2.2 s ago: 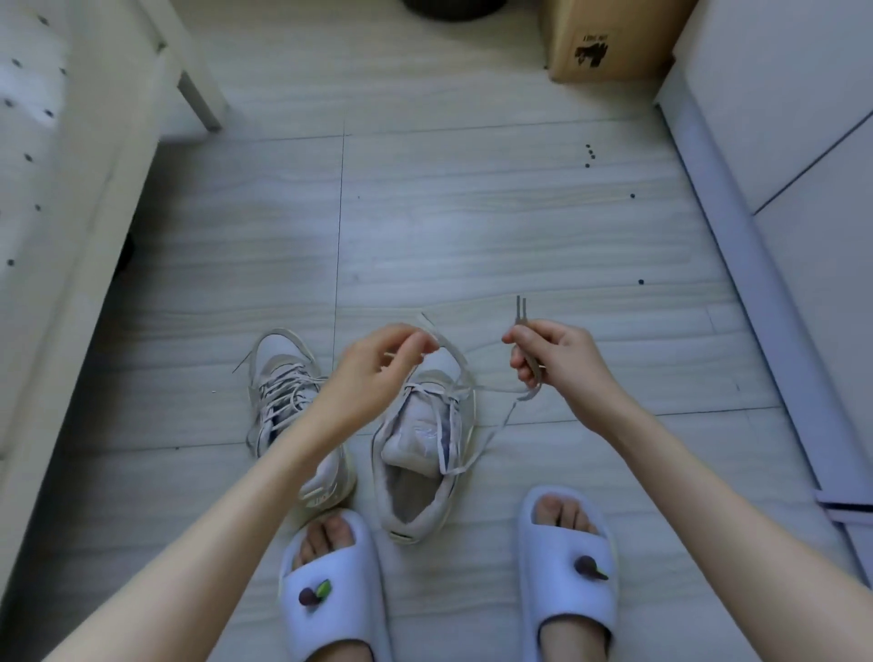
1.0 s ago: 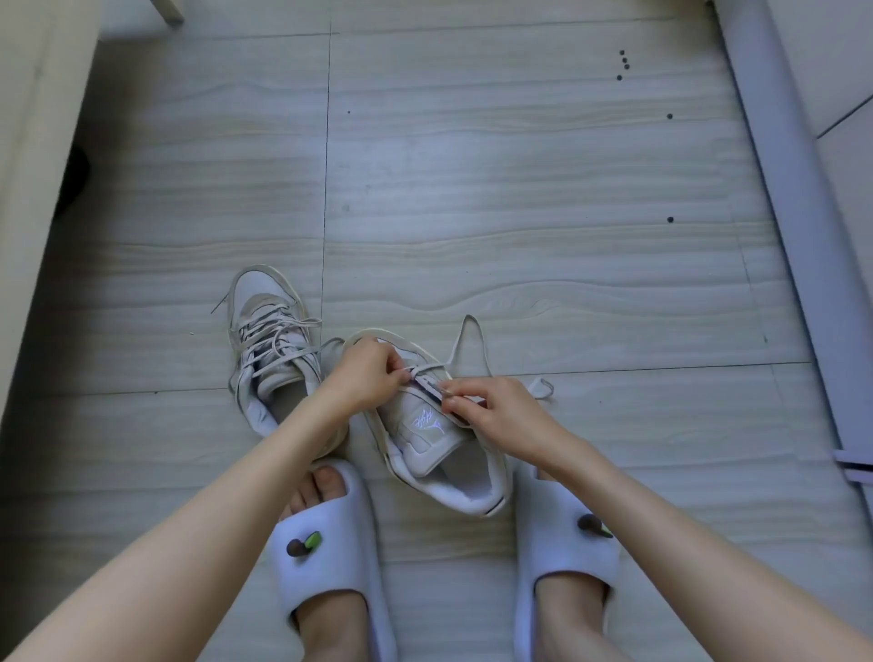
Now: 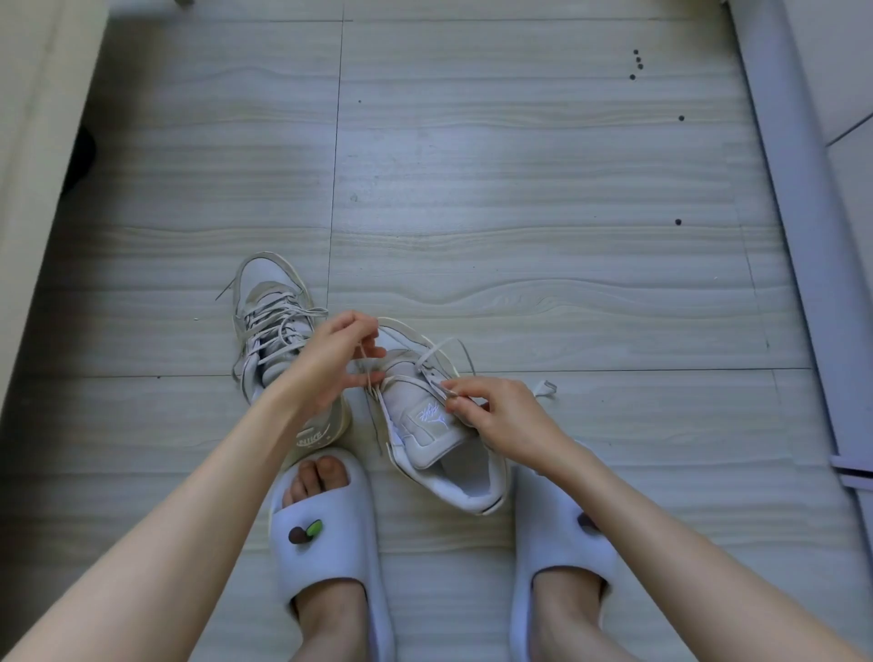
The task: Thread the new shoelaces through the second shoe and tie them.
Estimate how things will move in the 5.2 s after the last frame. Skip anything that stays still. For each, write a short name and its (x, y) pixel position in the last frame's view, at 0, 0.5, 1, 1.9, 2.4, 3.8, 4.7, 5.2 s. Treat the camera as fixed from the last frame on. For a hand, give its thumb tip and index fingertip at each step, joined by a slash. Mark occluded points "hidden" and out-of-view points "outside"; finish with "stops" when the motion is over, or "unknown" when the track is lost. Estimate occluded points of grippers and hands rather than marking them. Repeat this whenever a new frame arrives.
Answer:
partly laced white sneaker: (432, 420) (458, 454) stops
white shoelace: (431, 362) (493, 311) hidden hidden hidden hidden hidden (782, 258)
left hand: (379, 321)/(382, 332) (388, 230)/(409, 208) unknown
right hand: (450, 400)/(438, 402) (490, 123)/(474, 146) unknown

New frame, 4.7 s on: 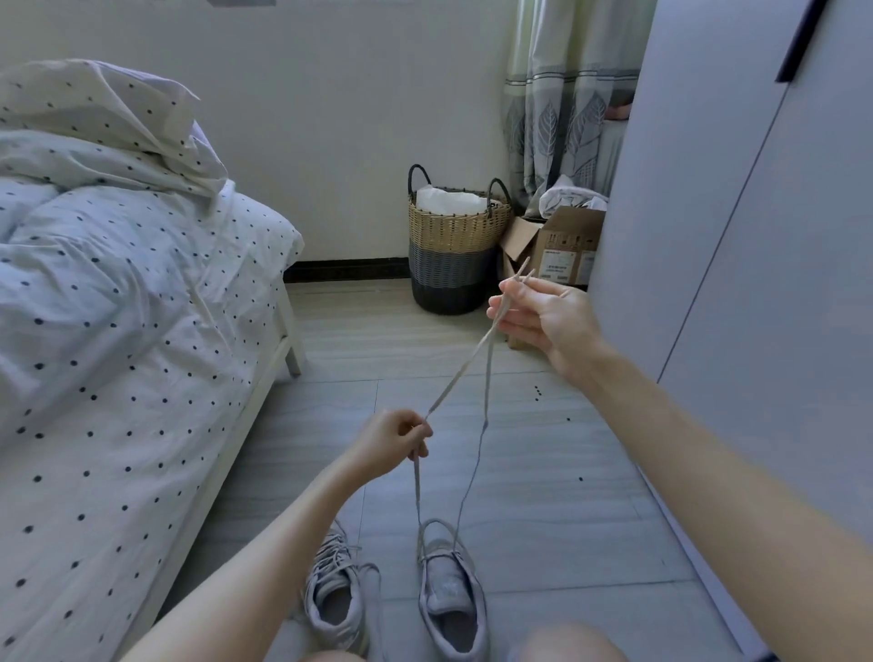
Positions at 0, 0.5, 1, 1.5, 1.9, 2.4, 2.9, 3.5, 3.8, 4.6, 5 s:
partly laced white sneaker: (450, 594) (450, 594) (450, 594) (451, 589) (451, 586) (451, 582) (449, 584) hidden hidden (458, 534) (469, 569)
white shoelace: (457, 389) (479, 473) (478, 565) (467, 586) (468, 579) (464, 563) (460, 405) (440, 367) (430, 327) (471, 374) (440, 443)
left hand: (424, 425)/(430, 436) (434, 498)/(437, 505) (406, 540)/(413, 547) (426, 555)/(425, 562) (420, 546)/(429, 546) (434, 542)/(439, 533) (467, 410)/(476, 406) (443, 318)/(467, 329) (436, 274)/(453, 297) (476, 323)/(489, 339) (443, 443)/(449, 460)
right hand: (505, 282)/(497, 284) (493, 386)/(489, 390) (484, 531)/(488, 544) (461, 576)/(456, 579) (461, 581)/(458, 589) (466, 535)/(469, 548) (464, 287)/(453, 291) (428, 160)/(422, 165) (439, 89)/(432, 92) (480, 176)/(476, 177) (474, 372)/(471, 378)

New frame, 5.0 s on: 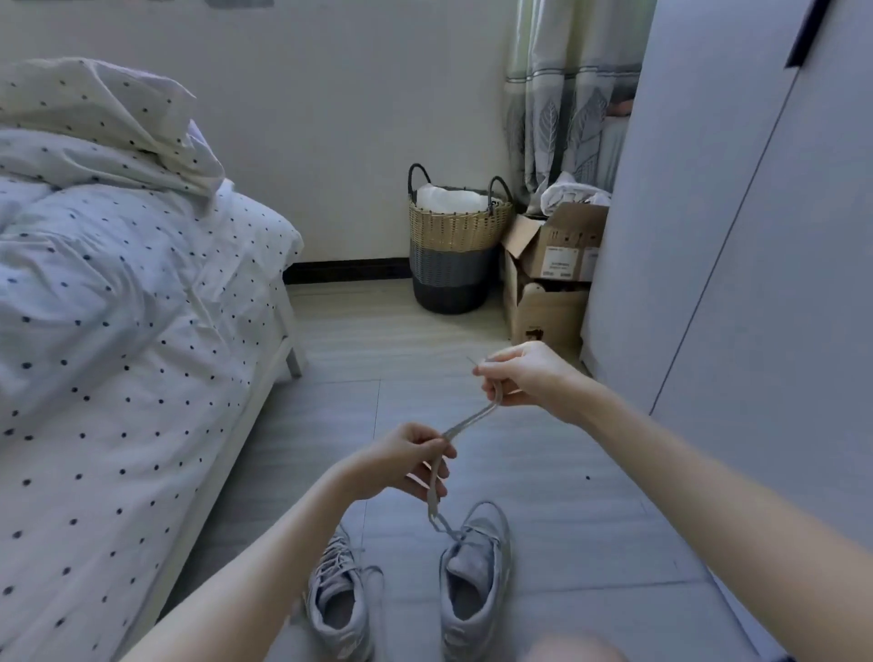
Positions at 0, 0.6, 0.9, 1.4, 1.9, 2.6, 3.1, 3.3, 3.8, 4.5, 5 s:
partly laced white sneaker: (473, 576) (473, 576) (472, 576) (465, 602) stops
white shoelace: (443, 444) (442, 599) (448, 598) (456, 592) (461, 592) (465, 595) (464, 574) (467, 565) (453, 548) (463, 521) (473, 530)
left hand: (446, 443)/(453, 461) (440, 554)/(437, 540) (448, 594)/(454, 577) (459, 602)/(452, 609) (432, 597)/(428, 595) (417, 604)/(414, 602) (406, 565)/(412, 584) (416, 541)/(422, 562) (420, 533)/(422, 561) (436, 546)/(431, 537) (423, 550)/(423, 549)
right hand: (478, 370)/(474, 377) (490, 544)/(495, 552) (496, 567)/(487, 562) (473, 585)/(475, 593) (491, 564)/(490, 563) (512, 594)/(513, 601) (554, 533)/(560, 566) (537, 550)/(548, 564) (451, 537)/(453, 559) (491, 500)/(480, 514) (516, 501)/(507, 510)

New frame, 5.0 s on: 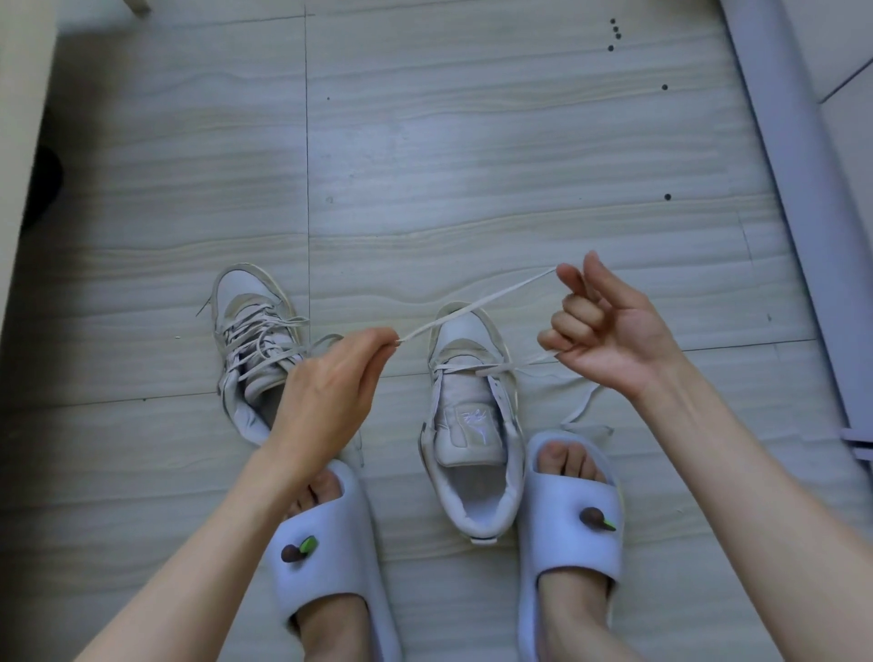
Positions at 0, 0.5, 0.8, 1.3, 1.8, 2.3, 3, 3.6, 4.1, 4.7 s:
white shoelace: (491, 321) (520, 336) (519, 340) (491, 341) (509, 337) (511, 341) (513, 342) (443, 356) (449, 373) (462, 370)
left hand: (391, 343)/(392, 335) (380, 370)/(376, 373) (381, 398)/(379, 406) (404, 374)/(405, 368) (417, 380)/(418, 371) (416, 383)/(419, 376) (430, 379)/(422, 373) (353, 291)/(370, 303) (368, 367)/(364, 394) (357, 354)/(354, 381)
right hand: (581, 253)/(561, 271) (636, 270)/(642, 272) (644, 266)/(650, 274) (517, 329)/(515, 314) (441, 387)/(442, 377) (442, 391)/(442, 382) (443, 388)/(435, 380) (467, 376)/(463, 381) (546, 318)/(561, 329) (518, 387)/(533, 378)

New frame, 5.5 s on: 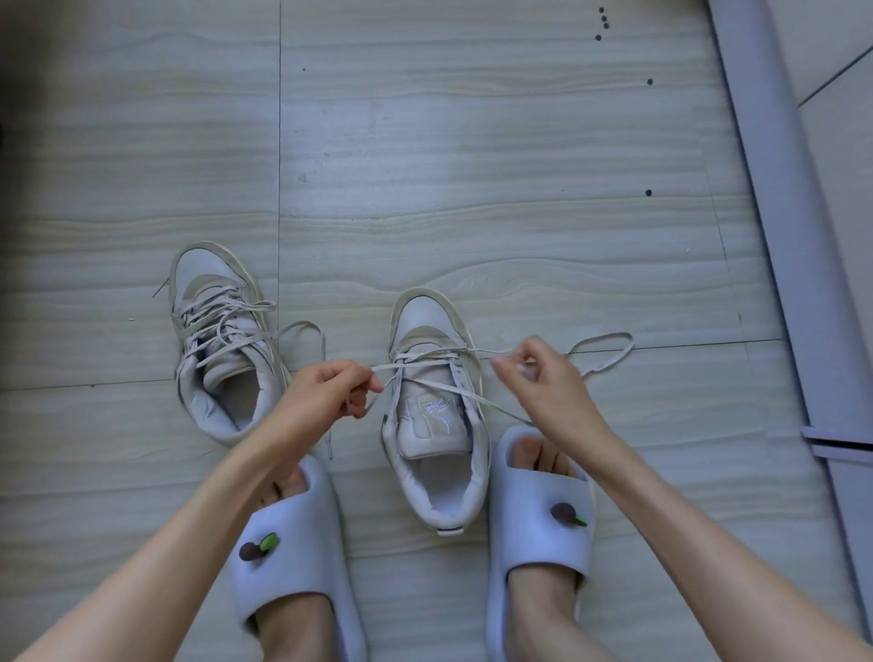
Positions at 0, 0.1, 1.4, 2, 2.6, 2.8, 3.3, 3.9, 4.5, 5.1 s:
partly laced white sneaker: (434, 410) (434, 410) (441, 413) (442, 413) (403, 400) stops
white shoelace: (457, 375) (454, 377) (466, 375) (483, 377) (447, 367) (442, 367) (447, 366) (448, 366) (446, 349) (440, 350)
left hand: (373, 368)/(382, 391) (373, 369)/(390, 379) (419, 379)/(408, 361) (416, 376)/(414, 372) (374, 360)/(379, 356) (376, 362)/(379, 359) (376, 362)/(380, 363) (393, 351)/(405, 358) (405, 322)/(389, 283) (423, 348)/(434, 348)
right hand: (493, 355)/(509, 370) (463, 377)/(467, 363) (472, 378)/(477, 389) (512, 389)/(527, 396) (452, 331)/(448, 313) (448, 338)/(442, 330) (445, 358)/(455, 359) (474, 362)/(473, 373) (480, 367)/(469, 386) (469, 361)/(456, 374)

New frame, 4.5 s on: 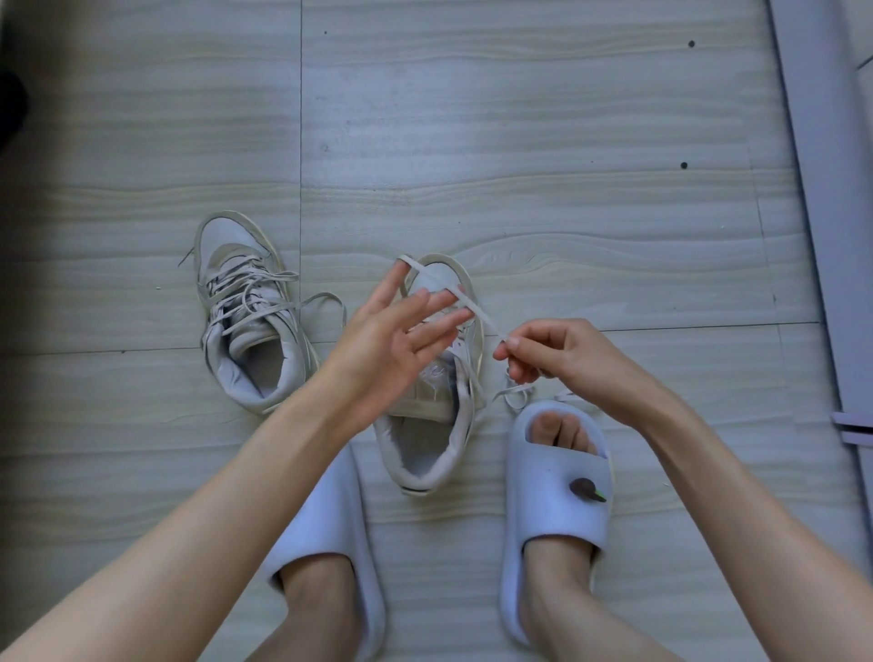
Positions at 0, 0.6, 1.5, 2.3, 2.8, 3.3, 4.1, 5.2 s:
white shoelace: (471, 321) (464, 322) (427, 306) (443, 312) (454, 313) (454, 314) (453, 313) (471, 321)
left hand: (431, 292)/(413, 254) (447, 320)/(457, 321) (279, 244)/(283, 242) (325, 243)/(341, 244) (439, 330)/(446, 332) (448, 332)/(457, 327) (450, 337)/(455, 328) (403, 265)/(405, 273)
right hand: (504, 340)/(493, 359) (493, 334)/(481, 346) (527, 331)/(523, 350) (549, 321)/(533, 346) (487, 332)/(492, 333) (476, 334)/(470, 342) (473, 335)/(471, 336) (522, 279)/(529, 282)

